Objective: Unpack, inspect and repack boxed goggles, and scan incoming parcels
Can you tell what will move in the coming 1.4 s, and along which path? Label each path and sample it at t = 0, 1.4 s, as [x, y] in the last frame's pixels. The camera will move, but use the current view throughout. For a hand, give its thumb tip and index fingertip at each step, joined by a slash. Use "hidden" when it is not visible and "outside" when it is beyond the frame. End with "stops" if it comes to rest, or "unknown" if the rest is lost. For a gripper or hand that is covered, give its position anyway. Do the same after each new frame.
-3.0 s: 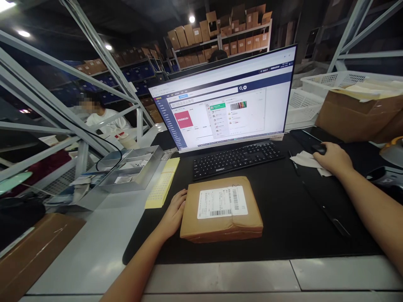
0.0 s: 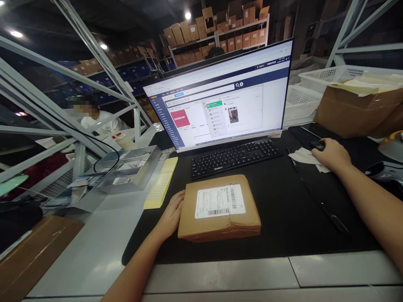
left hand: [184, 201]/[190, 194] [177, 210]/[182, 186]

